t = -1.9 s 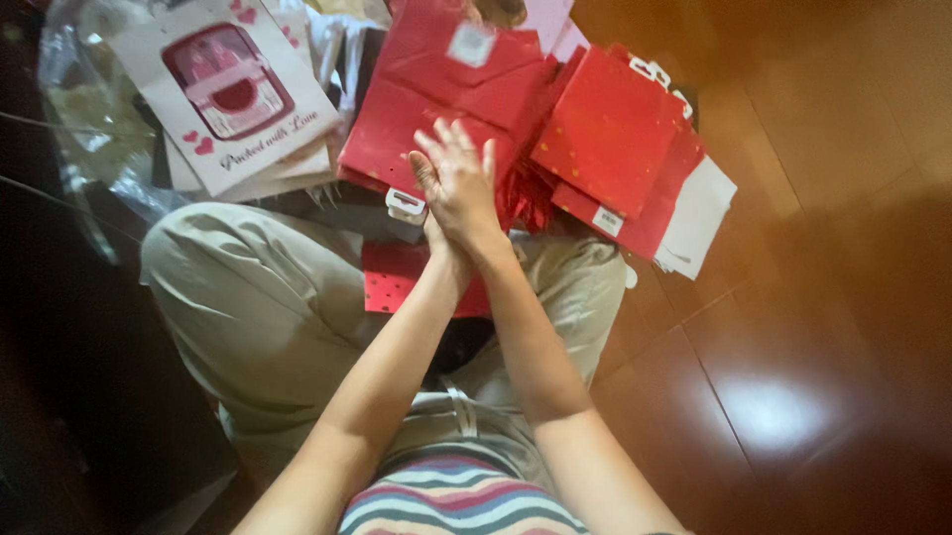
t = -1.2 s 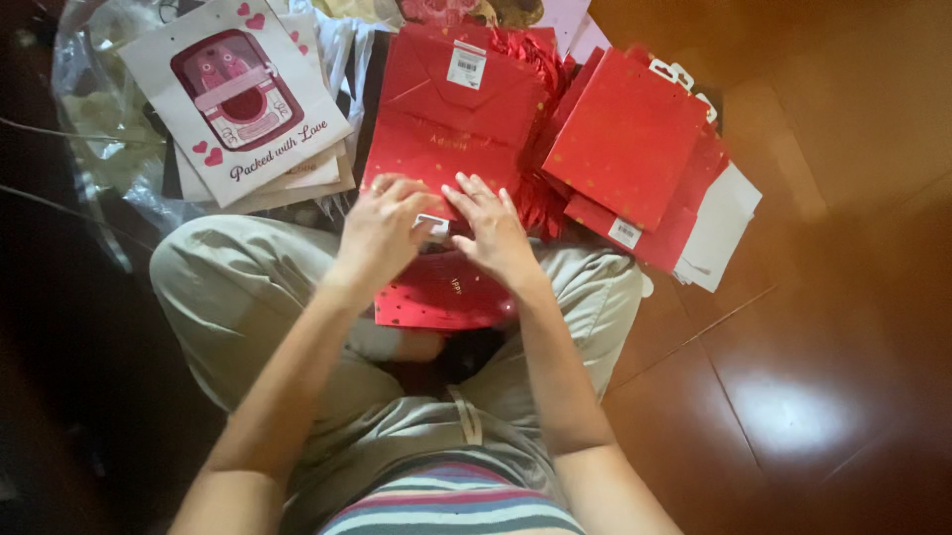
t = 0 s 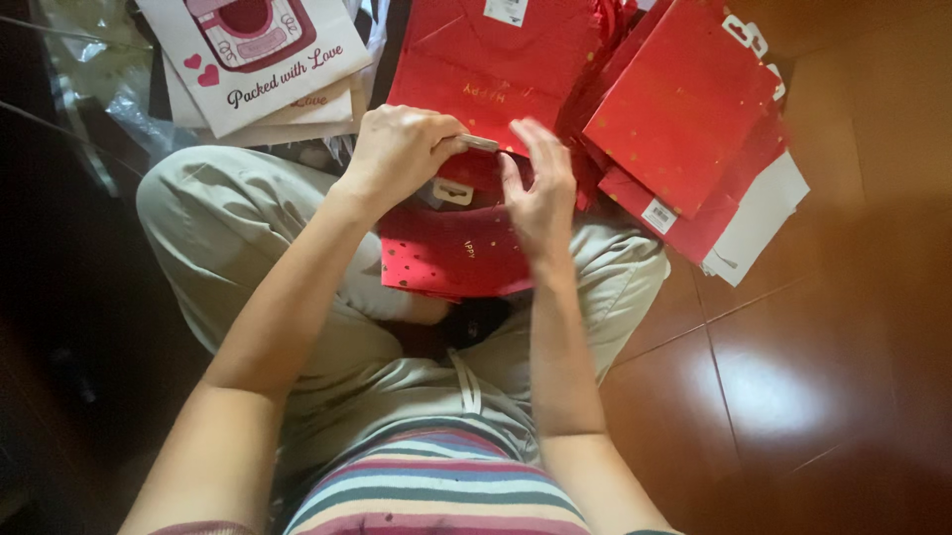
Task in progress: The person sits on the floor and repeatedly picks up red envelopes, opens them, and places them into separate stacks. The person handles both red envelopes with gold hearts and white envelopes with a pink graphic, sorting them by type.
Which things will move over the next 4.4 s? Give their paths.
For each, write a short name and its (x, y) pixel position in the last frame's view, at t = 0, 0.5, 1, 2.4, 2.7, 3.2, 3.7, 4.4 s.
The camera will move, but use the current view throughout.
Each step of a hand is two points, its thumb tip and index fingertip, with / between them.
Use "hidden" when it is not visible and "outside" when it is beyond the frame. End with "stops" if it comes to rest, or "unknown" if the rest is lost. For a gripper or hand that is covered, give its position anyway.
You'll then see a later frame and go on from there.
red gift bag with gold hearts: (488, 62) (487, 58) (491, 69) (507, 83) (530, 99) (544, 97) (551, 71) (526, 47)
red gift bag with gold hearts: (454, 253) (467, 254) (456, 289) (457, 304) stops
left hand: (465, 142)/(461, 134) (468, 138)/(462, 129) (457, 170)/(470, 139) (479, 13)/(477, 15) (533, 71)/(542, 75) (551, 180)/(577, 175) outside outside
right hand: (503, 161)/(519, 127) (438, 307)/(438, 284) (418, 346)/(432, 327) (461, 94)/(467, 84) (468, 107)/(480, 83) (484, 86)/(496, 57) (499, 45)/(520, 3) (583, 205)/(706, 130)

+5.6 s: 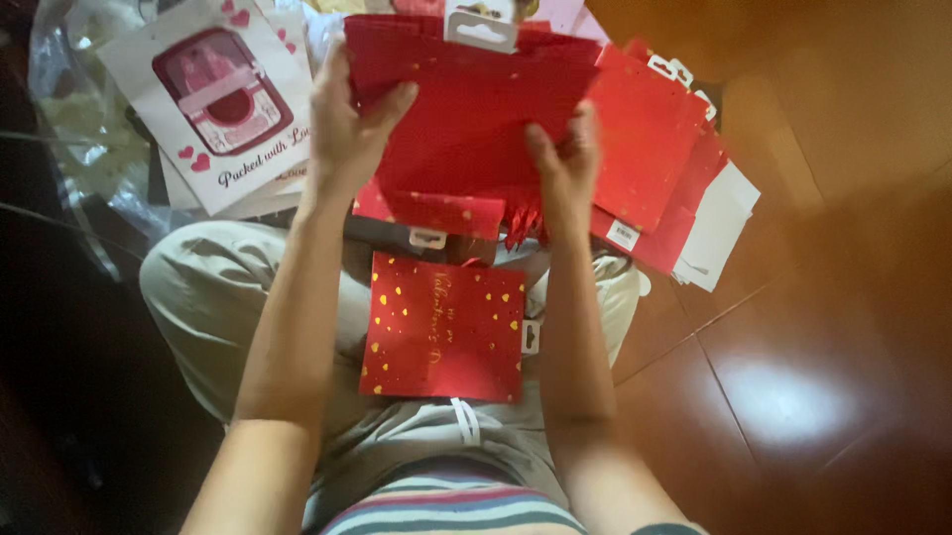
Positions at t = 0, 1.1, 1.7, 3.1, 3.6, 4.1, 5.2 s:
red gift bag with gold hearts: (464, 111) (615, 136) (623, 136) stops
red gift bag with gold hearts: (431, 208) (431, 208) (428, 134) (442, 164) (466, 135) (474, 143) outside
left hand: (413, 93)/(384, 47) (406, 226)/(416, 163) (390, 213)/(399, 172) (455, 200)/(464, 194) (447, 69)/(446, 58) (451, 101)/(459, 86) (562, 145)/(600, 129)
right hand: (525, 127)/(549, 112) (681, 196)/(696, 177) (490, 195)/(481, 182) (441, 140)/(441, 131) (427, 140)/(425, 125) (433, 130)/(433, 110) (739, 253)/(730, 253)

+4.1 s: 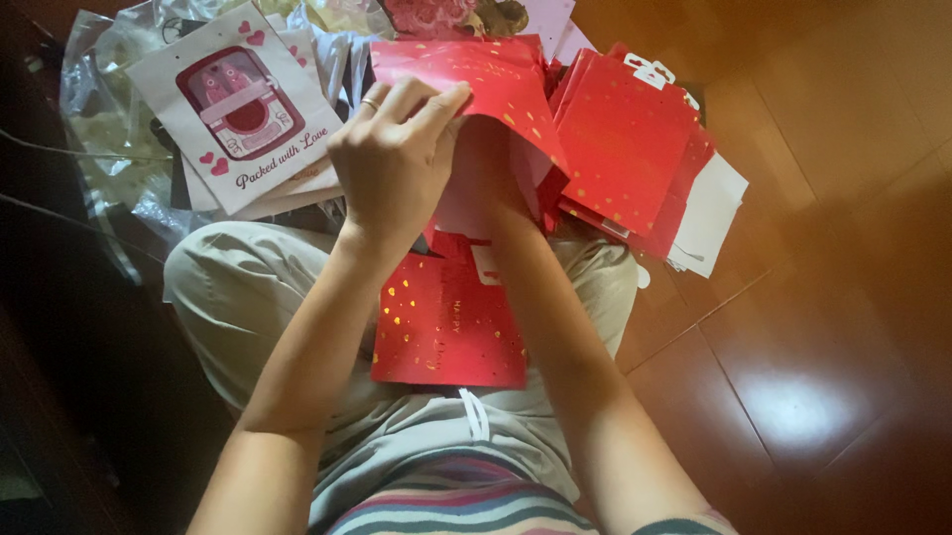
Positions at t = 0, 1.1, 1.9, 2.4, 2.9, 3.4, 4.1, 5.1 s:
red gift bag with gold hearts: (476, 126) (641, 144) (727, 169) (586, 175) (483, 156) (465, 84) (452, 99) (611, 156)
red gift bag with gold hearts: (425, 105) (425, 105) (425, 105) (425, 105) (425, 105) (425, 105) (425, 105) (440, 119)
left hand: (454, 105)/(462, 90) (561, 145)/(597, 128) (638, 189)/(669, 194) (543, 156)/(575, 139) (366, 85)/(431, 74) (389, 113)/(341, 55) (403, 138)/(382, 101) (416, 183)/(421, 176)
right hand: (437, 136)/(437, 116) (738, 250)/(729, 250) (736, 239)/(748, 233) (589, 206)/(663, 131) (508, 198)/(561, 105) (499, 142)/(528, 105) (509, 159)/(534, 122) (463, 210)/(452, 196)

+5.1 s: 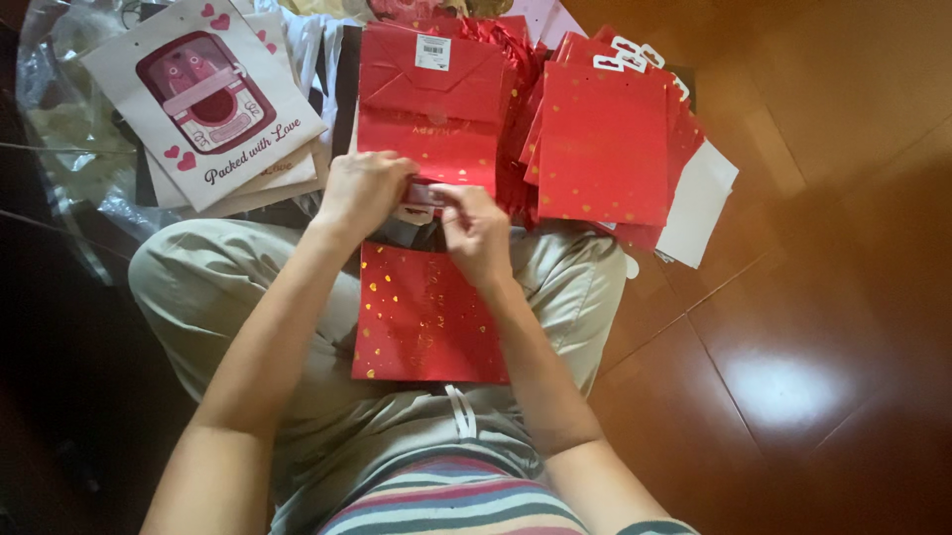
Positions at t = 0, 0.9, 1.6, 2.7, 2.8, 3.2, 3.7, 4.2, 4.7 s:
red gift bag with gold hearts: (431, 111) (472, 144) (452, 129) (436, 76) (437, 79) (447, 84) (610, 121) (607, 135) (607, 135)
white gift bag with pink graphic: hidden hidden hidden (443, 199) (443, 199) (443, 199) (443, 199) (443, 199) (422, 123)
left hand: (408, 178)/(412, 170) (433, 86)/(442, 84) (419, 64)/(425, 51) (390, 96)/(350, 63) (400, 99)/(349, 60) (445, 142)/(427, 91) (446, 157)/(443, 126) (419, 243)/(416, 167) (412, 204)/(411, 188)
right hand: (456, 205)/(445, 191) (432, 166)/(433, 156) (473, 218)/(496, 169) (473, 125)/(507, 95) (474, 123)/(508, 97) (487, 131)/(515, 98) (674, 162)/(685, 142) (490, 180)/(484, 161) (462, 192)/(460, 176)

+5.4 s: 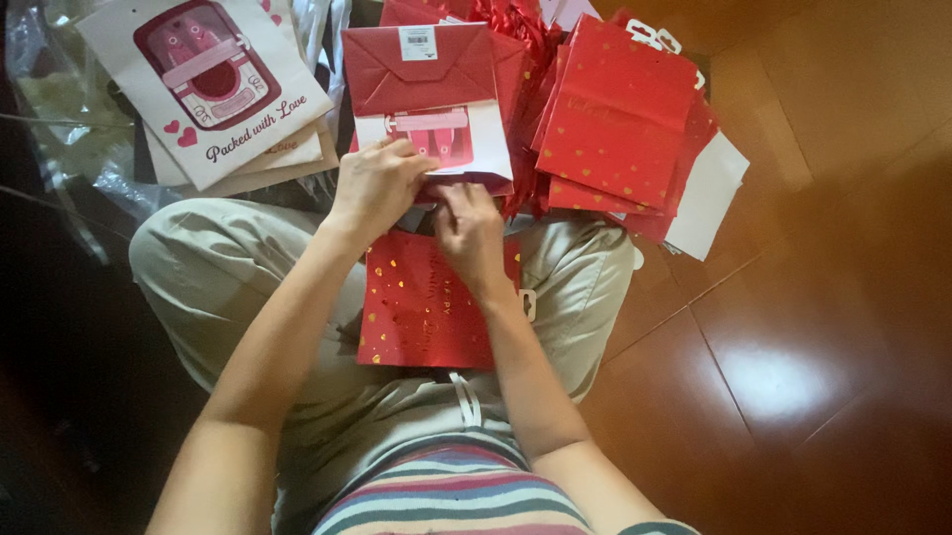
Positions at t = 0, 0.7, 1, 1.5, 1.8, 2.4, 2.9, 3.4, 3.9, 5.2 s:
white gift bag with pink graphic: (425, 108) (473, 165) (472, 146) (476, 120) (478, 118) (441, 107) (443, 138) (436, 117) (423, 117) (611, 116)
left hand: (421, 172)/(435, 164) (473, 213)/(476, 209) (486, 223)/(496, 214) (431, 67)/(457, 45) (436, 75)/(454, 46) (293, 135)/(269, 50) (375, 148)/(339, 55) (392, 146)/(357, 101) (379, 143)/(346, 92) (462, 205)/(444, 146)
right hand: (448, 204)/(443, 188) (444, 157)/(447, 139) (442, 142)/(444, 127) (424, 137)/(427, 136) (431, 160)/(427, 141) (498, 160)/(546, 95) (496, 146)/(516, 116) (479, 166)/(496, 155) (472, 162)/(480, 142) (634, 153)/(696, 109)

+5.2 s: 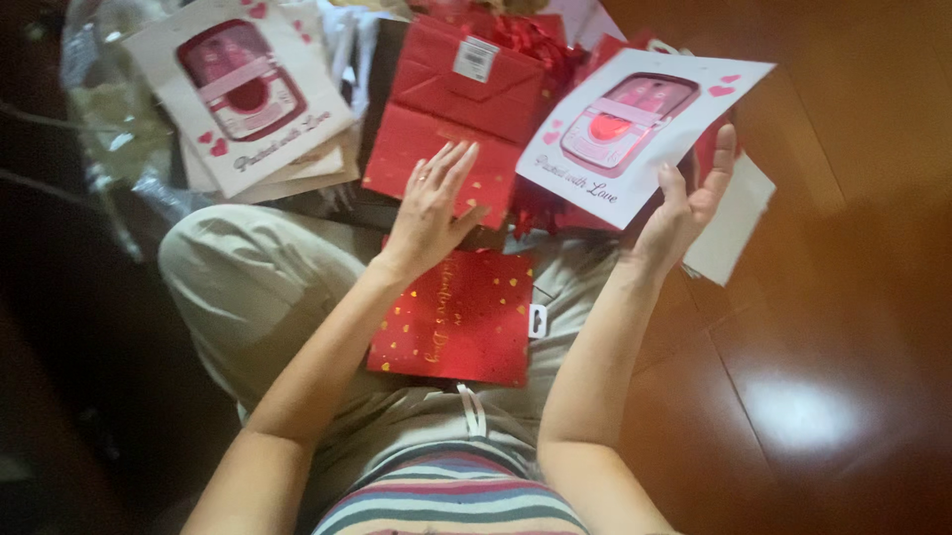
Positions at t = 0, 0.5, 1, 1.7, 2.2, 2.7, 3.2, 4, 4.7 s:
white gift bag with pink graphic: (637, 131) (373, 46) (275, 90) (256, 89) stops
red gift bag with gold hearts: (451, 122) (451, 122) (451, 122) (451, 122) (451, 122) (464, 106) (484, 162) (470, 189) (473, 171)
left hand: (486, 211)/(473, 153) (410, 209)/(347, 119) (318, 183)/(238, 72) (341, 192)/(331, 112) (412, 196)/(416, 168) (448, 186)/(465, 159) (481, 226)/(486, 222) (455, 205)/(451, 182) (488, 241)/(457, 132)
right hand: (659, 167)/(723, 126) (407, 114)/(408, 73) (330, 110)/(322, 70) (334, 160)/(327, 128) (427, 191)/(431, 152) (476, 202)/(468, 185) (464, 183)/(466, 173) (441, 172)/(443, 158) (439, 179)/(442, 162)

